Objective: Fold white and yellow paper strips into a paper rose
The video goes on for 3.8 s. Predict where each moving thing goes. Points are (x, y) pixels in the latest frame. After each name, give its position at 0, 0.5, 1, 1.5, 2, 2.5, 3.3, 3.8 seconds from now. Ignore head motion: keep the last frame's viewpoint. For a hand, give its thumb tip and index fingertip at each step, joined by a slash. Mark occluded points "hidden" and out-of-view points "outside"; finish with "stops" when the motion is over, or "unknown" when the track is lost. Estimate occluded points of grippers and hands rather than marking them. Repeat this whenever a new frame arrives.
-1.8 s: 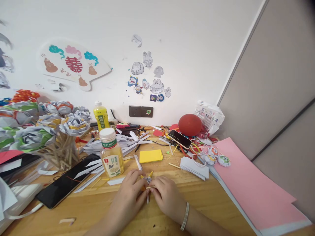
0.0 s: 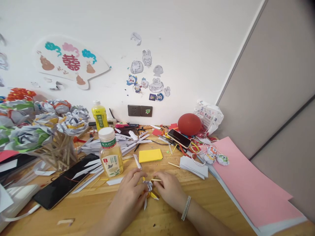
short wooden stick: (156, 180) (157, 176) (155, 178) (155, 181) (155, 182) (154, 186) (160, 174) (160, 175)
left hand: (145, 188)/(148, 193) (145, 190)/(148, 193) (143, 189)/(150, 192) (144, 189)/(148, 192) (138, 195)/(144, 182) (142, 198)/(149, 190) (140, 189)/(152, 184) (144, 196)/(155, 184)
right hand: (155, 182)/(151, 178) (156, 179)/(154, 175) (154, 181)/(152, 179) (154, 183)/(152, 184) (154, 184)/(155, 186) (154, 188)/(155, 188) (157, 176)/(156, 177) (154, 177)/(158, 183)

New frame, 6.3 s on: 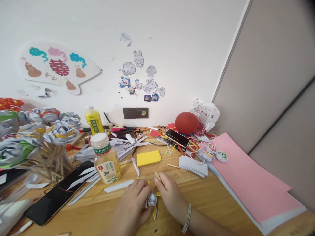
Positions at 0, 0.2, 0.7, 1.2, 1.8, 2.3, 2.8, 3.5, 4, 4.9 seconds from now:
white and yellow paper rose: (152, 199) (153, 193) (150, 177) (146, 181) (150, 205) (143, 190) (145, 196) (149, 203) (151, 213) (152, 213)
short wooden stick: (158, 176) (162, 173) (166, 168) (166, 168) (165, 172) (165, 176) (160, 194) (161, 192) (159, 194) (159, 199)
left hand: (148, 200)/(155, 194) (148, 200)/(154, 181) (144, 180)/(143, 172) (141, 179)/(143, 179) (152, 191)/(147, 197) (142, 181)/(141, 177) (147, 188)/(152, 182) (150, 194)/(151, 200) (151, 199)/(148, 204) (149, 201)/(147, 207)
right hand: (156, 178)/(158, 187) (158, 174)/(159, 183) (159, 169)/(157, 174) (162, 168)/(156, 169) (150, 187)/(155, 199) (157, 175)/(150, 173) (150, 192)/(146, 189) (153, 192)/(154, 196) (153, 198)/(153, 197) (153, 202)/(156, 202)

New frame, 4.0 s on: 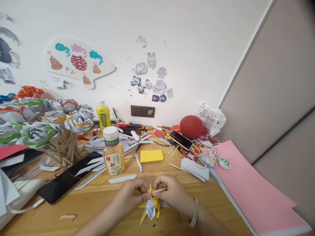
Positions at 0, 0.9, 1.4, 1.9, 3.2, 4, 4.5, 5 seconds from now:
white and yellow paper rose: (151, 207) (152, 208) (152, 208) (154, 205) (149, 203) (148, 190) (147, 209) (148, 211)
short wooden stick: (159, 191) (159, 196) (159, 195) (158, 192) (156, 194) (169, 172) (150, 194) (153, 192)
left hand: (152, 194)/(148, 199) (149, 196)/(147, 201) (147, 195)/(146, 206) (154, 187)/(150, 193) (149, 184)/(145, 192) (146, 174)/(144, 177) (146, 187)/(147, 190) (147, 201)/(148, 204)
right hand: (154, 194)/(153, 193) (153, 198)/(156, 198) (153, 198)/(151, 196) (152, 191)/(150, 195) (152, 195)/(145, 198) (163, 172)/(159, 170) (149, 196)/(148, 198) (154, 191)/(150, 194)

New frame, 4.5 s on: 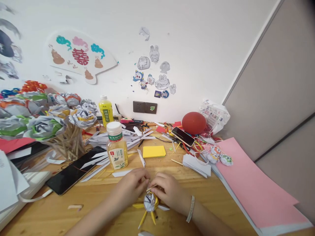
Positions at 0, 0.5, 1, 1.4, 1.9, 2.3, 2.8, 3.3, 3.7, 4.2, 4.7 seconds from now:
white and yellow paper rose: (150, 201) (151, 203) (151, 203) (150, 204) (149, 201) (151, 199) (149, 190) (151, 187) (152, 175) (148, 182) (154, 189)
short wooden stick: (152, 187) (156, 185) (160, 188) (160, 183) (160, 177) (160, 176) (159, 175) (159, 175) hidden hidden hidden
left hand: (149, 181)/(150, 184) (150, 194)/(150, 197) (148, 190)/(151, 195) (150, 190)/(152, 195) (150, 187)/(151, 193) (151, 193)/(154, 194) (147, 200)/(156, 185) (149, 196)/(159, 185) (151, 182)/(154, 169) (146, 171)/(146, 163) (152, 180)/(152, 177)
right hand: (152, 189)/(150, 191) (157, 185)/(153, 188) (155, 192)/(154, 191) (153, 191)/(153, 193) (162, 177)/(159, 177) (156, 196)/(159, 193) (156, 187)/(159, 187) (158, 182)/(160, 184) (162, 177)/(163, 182) (155, 183)/(159, 185) (156, 179)/(154, 178)

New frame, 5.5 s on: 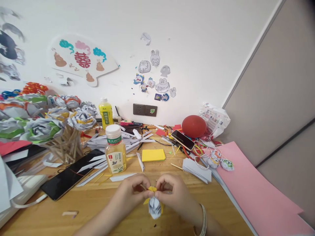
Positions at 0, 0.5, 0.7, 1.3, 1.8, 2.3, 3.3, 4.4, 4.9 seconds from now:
white and yellow paper rose: (155, 205) (155, 207) (155, 210) (154, 210) (154, 210) (153, 206) (151, 212) (151, 192) (150, 190)
left hand: (154, 192)/(149, 194) (153, 191)/(150, 196) (153, 193)/(150, 198) (150, 197)/(149, 202) (156, 191)/(149, 194) (154, 189)/(148, 191) (149, 194)/(147, 197) (147, 177)/(146, 181) (143, 179)/(147, 182)
right hand: (155, 194)/(156, 193) (152, 197)/(155, 192) (151, 197)/(156, 193) (153, 197)/(156, 197) (150, 197)/(150, 197) (155, 197)/(153, 198) (152, 204)/(152, 208) (161, 184)/(151, 177) (160, 191)/(151, 176)

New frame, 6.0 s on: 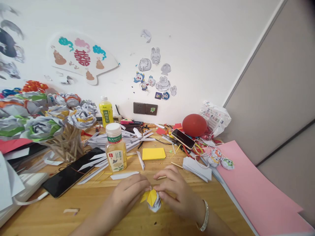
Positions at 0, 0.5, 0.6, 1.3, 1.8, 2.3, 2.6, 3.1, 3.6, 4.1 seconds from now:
white and yellow paper rose: (154, 199) (154, 195) (154, 192) (154, 181) (154, 187) (156, 193) (156, 193) (155, 197) (155, 197) (155, 202)
left hand: (146, 187)/(152, 189) (149, 180)/(149, 182) (148, 174)/(150, 176) (150, 175)/(152, 175) (149, 182)/(156, 178) (154, 185)/(154, 185) (154, 185)/(154, 183) (155, 187)/(152, 188) (156, 188)/(153, 188) (157, 191)/(152, 193)
right hand: (159, 192)/(153, 193) (156, 183)/(156, 195) (156, 180)/(157, 191) (158, 176)/(156, 176) (157, 180)/(156, 178) (154, 184)/(156, 184) (155, 184)/(156, 183) (154, 186)/(155, 184) (154, 187)/(155, 187) (153, 190)/(156, 189)

